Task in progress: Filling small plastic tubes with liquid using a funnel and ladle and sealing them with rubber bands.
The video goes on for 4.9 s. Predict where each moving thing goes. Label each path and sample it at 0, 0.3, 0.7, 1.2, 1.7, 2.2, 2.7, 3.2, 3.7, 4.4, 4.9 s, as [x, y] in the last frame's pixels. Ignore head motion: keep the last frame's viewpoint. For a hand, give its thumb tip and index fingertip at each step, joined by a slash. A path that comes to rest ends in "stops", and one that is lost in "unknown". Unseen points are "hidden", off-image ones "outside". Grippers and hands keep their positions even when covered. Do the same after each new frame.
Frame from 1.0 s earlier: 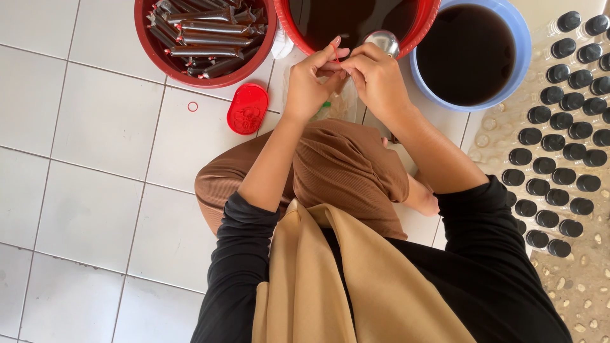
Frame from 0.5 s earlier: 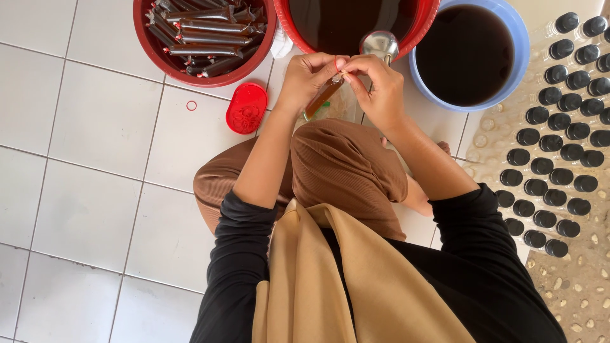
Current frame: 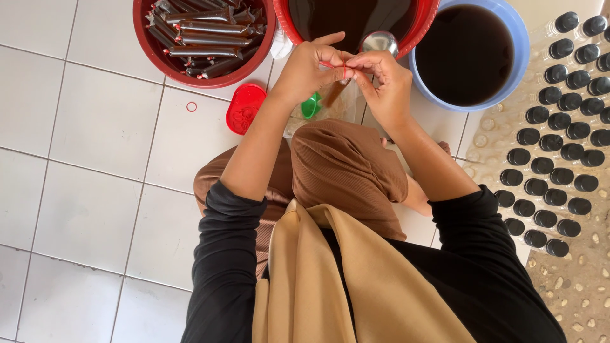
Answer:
plastic tube of brown liquid: [335, 92] [342, 93] [335, 98] [341, 82] [344, 83] [339, 90] [338, 86] [334, 76] [326, 92] stops
red rubber band: [335, 66] [339, 68] [336, 67] [350, 57] [352, 63] [339, 61] [355, 55] [360, 41] [348, 67] [340, 64] [338, 67]
left hand: [354, 73]/[346, 79] [352, 75]/[340, 79] [353, 75]/[349, 78] [345, 51]/[343, 57] [347, 55]/[349, 60] [355, 60]/[349, 62] [354, 67]/[349, 56] [345, 62]/[349, 53] [341, 62]/[336, 65] [330, 62]/[339, 49] [335, 62]/[338, 51]
right hand: [352, 68]/[355, 62] [352, 73]/[353, 65] [350, 63]/[341, 63] [368, 54]/[370, 55] [381, 47]/[386, 30] [360, 46]/[370, 20] [359, 49]/[390, 1] [345, 55]/outside [339, 72]/[365, 1] [336, 72]/[351, 43] [330, 73]/[344, 45]

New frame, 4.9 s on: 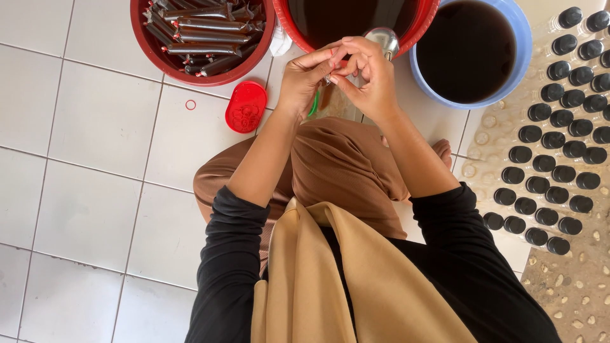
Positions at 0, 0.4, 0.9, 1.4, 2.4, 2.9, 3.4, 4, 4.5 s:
plastic tube of brown liquid: [326, 94] [332, 90] [348, 79] [342, 78] [256, 87] [245, 78] hidden hidden hidden
red rubber band: [338, 65] [339, 64] [331, 65] [320, 69] [223, 78] [214, 67] hidden hidden hidden
green funnel: [314, 105] [314, 105] [314, 105] [314, 105] [314, 105] [314, 105] [314, 105] [316, 100] [333, 80]
left hand: [335, 60]/[338, 49] [334, 53]/[342, 48] [335, 62]/[337, 54] [327, 66]/[319, 70] [221, 82]/[209, 70] [209, 91]/[196, 79] [220, 120]/[221, 114] [279, 122]/[283, 113] [299, 138]/[304, 131]
right hand: [330, 72]/[345, 43] [335, 68]/[354, 48] [341, 78]/[337, 59] [332, 80]/[336, 64] [273, 104]/[269, 83] [257, 90]/[251, 72] unknown

